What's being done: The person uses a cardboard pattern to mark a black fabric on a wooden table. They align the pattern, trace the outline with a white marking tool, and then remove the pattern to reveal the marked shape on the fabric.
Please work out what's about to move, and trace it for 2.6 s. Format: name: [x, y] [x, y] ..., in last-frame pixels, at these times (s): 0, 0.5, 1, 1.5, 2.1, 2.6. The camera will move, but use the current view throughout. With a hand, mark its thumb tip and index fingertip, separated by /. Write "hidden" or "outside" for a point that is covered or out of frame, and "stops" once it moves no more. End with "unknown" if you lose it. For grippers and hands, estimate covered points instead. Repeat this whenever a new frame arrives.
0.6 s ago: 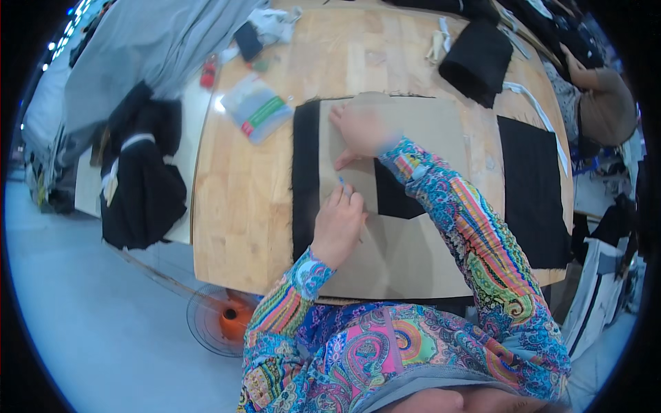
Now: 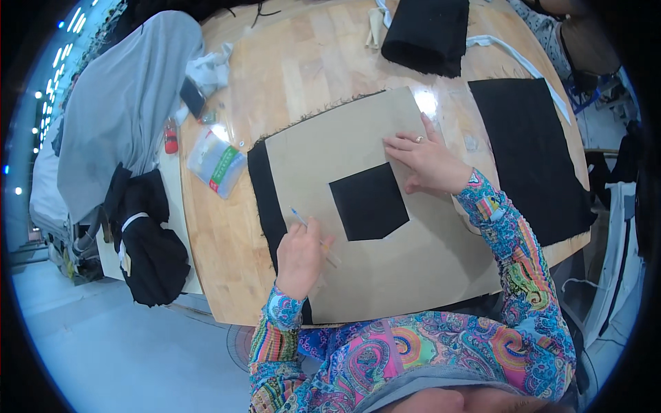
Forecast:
thin white marking pen with blue tip: [314, 236] [303, 221] [353, 172] [355, 174] [293, 200] [301, 195]
left hand: [328, 242]/[314, 224] [325, 207]/[320, 200] [372, 165]/[372, 162] [374, 166]/[373, 163] [312, 191]/[311, 187] [320, 187]/[318, 185]

